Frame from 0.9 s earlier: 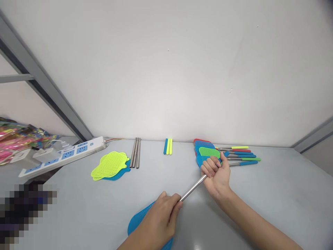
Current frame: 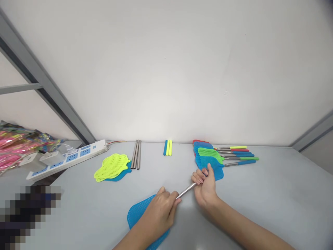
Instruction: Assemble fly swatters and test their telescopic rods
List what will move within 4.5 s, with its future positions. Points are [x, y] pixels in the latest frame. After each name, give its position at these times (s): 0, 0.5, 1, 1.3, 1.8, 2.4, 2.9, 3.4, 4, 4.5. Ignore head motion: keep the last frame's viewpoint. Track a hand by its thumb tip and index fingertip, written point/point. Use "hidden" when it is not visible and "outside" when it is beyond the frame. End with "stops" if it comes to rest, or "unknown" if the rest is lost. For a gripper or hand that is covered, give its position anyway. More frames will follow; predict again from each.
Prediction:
blue fly swatter with telescopic rod: [179, 196] [176, 192] [174, 195] [178, 198] [182, 203] [183, 205] [184, 206] [184, 209] [184, 204] [170, 187]
left hand: [178, 201]/[177, 209] [177, 194]/[173, 201] [174, 197]/[171, 203] [174, 200]/[172, 210] [179, 206]/[176, 216] [181, 207]/[178, 217] [181, 208]/[178, 217] [182, 211]/[180, 220] [183, 206]/[180, 214] [172, 188]/[172, 190]
right hand: [211, 163]/[207, 175] [204, 163]/[206, 171] [203, 164]/[208, 171] [206, 170]/[212, 181] [212, 179]/[218, 195] [209, 182]/[211, 198] [207, 184]/[208, 199] [206, 186]/[207, 201] [201, 181]/[205, 193] [200, 176]/[198, 178]

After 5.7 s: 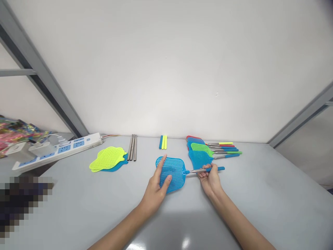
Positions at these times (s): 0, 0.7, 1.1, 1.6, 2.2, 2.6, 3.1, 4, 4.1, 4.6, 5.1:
blue fly swatter with telescopic rod: [185, 172] [193, 174] [195, 169] [210, 161] [210, 162] [211, 162] [210, 162] [218, 154] stops
neon yellow swatter head: [109, 157] [109, 157] [109, 157] [109, 157] [109, 157] [114, 155] [112, 153] [164, 183] [167, 180] stops
silver telescopic rod: [130, 147] [130, 147] [130, 147] [130, 147] [130, 147] [130, 147] [130, 147] [130, 147] [130, 147] [130, 147] [131, 162]
left hand: [171, 176]/[165, 157] [183, 188]/[177, 165] [180, 182]/[170, 160] [177, 179]/[169, 160] [154, 161]/[157, 156] [120, 159]/[103, 155] [103, 152]/[103, 151] [149, 162]/[153, 161] [142, 159]/[144, 156] [138, 163]/[138, 159] [136, 161]/[132, 167]
right hand: [210, 162]/[209, 168] [194, 164]/[188, 165] [200, 161]/[196, 162] [211, 156]/[212, 161] [212, 159]/[216, 165] [214, 156]/[219, 164] [214, 155]/[216, 163] [175, 182]/[168, 188] [176, 179]/[169, 184] stops

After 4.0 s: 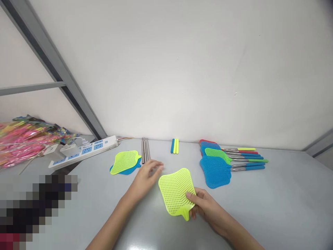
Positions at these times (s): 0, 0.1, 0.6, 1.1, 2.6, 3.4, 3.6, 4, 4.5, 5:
neon yellow swatter head: [177, 192] [179, 189] [180, 189] [180, 190] [225, 163] [221, 164] [221, 163] [223, 163] [221, 163] [220, 163]
silver telescopic rod: [143, 151] [143, 151] [143, 151] [144, 165] [185, 173] [186, 176] [187, 176] [186, 177] [186, 181] [186, 182]
left hand: [161, 167]/[165, 166] [154, 163]/[156, 160] [150, 167]/[150, 162] [148, 165]/[144, 170] [177, 180]/[179, 184] [177, 181]/[178, 188] [178, 182]/[178, 189] [178, 183]/[178, 192] [179, 191]/[175, 198] [179, 191]/[173, 199]
right hand: [189, 192]/[181, 197] [190, 189]/[183, 194] [190, 189]/[182, 191] [190, 190]/[182, 192] [219, 167]/[214, 160] [217, 168]/[210, 162] [218, 168]/[211, 163] [216, 168]/[210, 162] [215, 170]/[210, 168] [214, 170]/[208, 168]

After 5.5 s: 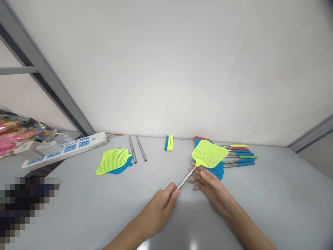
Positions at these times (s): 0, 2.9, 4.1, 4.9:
neon yellow swatter head: [209, 154] [147, 174] [143, 171] [119, 169]
silver telescopic rod: [183, 183] [183, 197] [180, 201] [171, 177]
left hand: [178, 192]/[175, 204] [150, 173]/[156, 168] [163, 177]/[177, 185] [145, 165]/[156, 171]
right hand: [201, 173]/[194, 165] [188, 194]/[189, 211] [184, 197]/[180, 218] [200, 173]/[192, 175]

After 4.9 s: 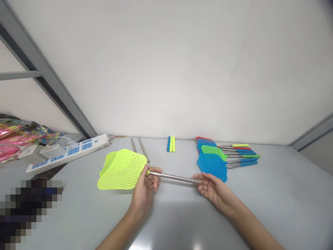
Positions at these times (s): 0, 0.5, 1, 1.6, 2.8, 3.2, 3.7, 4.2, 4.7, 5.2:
neon yellow swatter head: [124, 170] [107, 175] [107, 174] [110, 173] [117, 174] [118, 174] [119, 174] [116, 175] [120, 173] [126, 171]
silver telescopic rod: [175, 178] [160, 168] [157, 169] [159, 170] [164, 169] [165, 167] [166, 168] [166, 165] [166, 168] [171, 172]
neon yellow handle grip: [174, 144] [174, 144] [174, 144] [177, 143] [196, 165] [197, 165] [197, 166] [195, 163] [188, 167] [198, 173]
left hand: [149, 166]/[161, 171] [133, 163]/[143, 169] [134, 164]/[140, 168] [137, 165]/[142, 169] [140, 164]/[148, 168] [140, 163]/[149, 166] [141, 163]/[149, 166] [142, 162]/[150, 164] [146, 162]/[154, 165] [148, 163]/[160, 167]
right hand: [204, 174]/[196, 176] [186, 152]/[180, 148] [186, 151]/[183, 145] [180, 148]/[181, 141] [212, 162]/[208, 159] [214, 162]/[209, 161] [213, 162]/[208, 162] [216, 162]/[211, 162] [209, 166]/[203, 168] [213, 164]/[207, 156]

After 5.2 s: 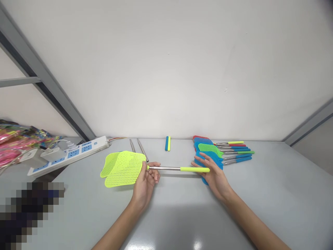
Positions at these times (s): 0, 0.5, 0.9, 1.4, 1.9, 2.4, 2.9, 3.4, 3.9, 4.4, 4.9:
neon yellow swatter head: [126, 169] [134, 172] [131, 165] [133, 159] [135, 156] [136, 156] [136, 153] [139, 150] [139, 151] [126, 166] [126, 168]
silver telescopic rod: [169, 169] [177, 174] [174, 176] [171, 177] [172, 174] [173, 174] [171, 176] [170, 177] [170, 177] [161, 189] [159, 196]
neon yellow handle grip: [195, 169] [200, 178] [195, 181] [186, 184] [188, 183] [188, 183] [188, 190] [188, 194] [188, 193] [176, 201] [173, 208]
left hand: [146, 162]/[159, 165] [159, 167]/[171, 171] [153, 165]/[166, 168] [155, 164]/[164, 165] [152, 163]/[161, 161] [154, 163]/[159, 163] [154, 163]/[158, 158] [156, 162]/[159, 160] [157, 164]/[161, 162] [142, 162]/[151, 164] [141, 165]/[150, 162]
right hand: [208, 160]/[203, 153] [205, 161]/[196, 159] [196, 170]/[188, 176] [187, 182]/[179, 186] [189, 180]/[180, 184] [188, 180]/[182, 187] [186, 184]/[179, 189] [185, 186]/[178, 193] [185, 186]/[178, 193] [178, 196]/[174, 208] [175, 204]/[171, 216]

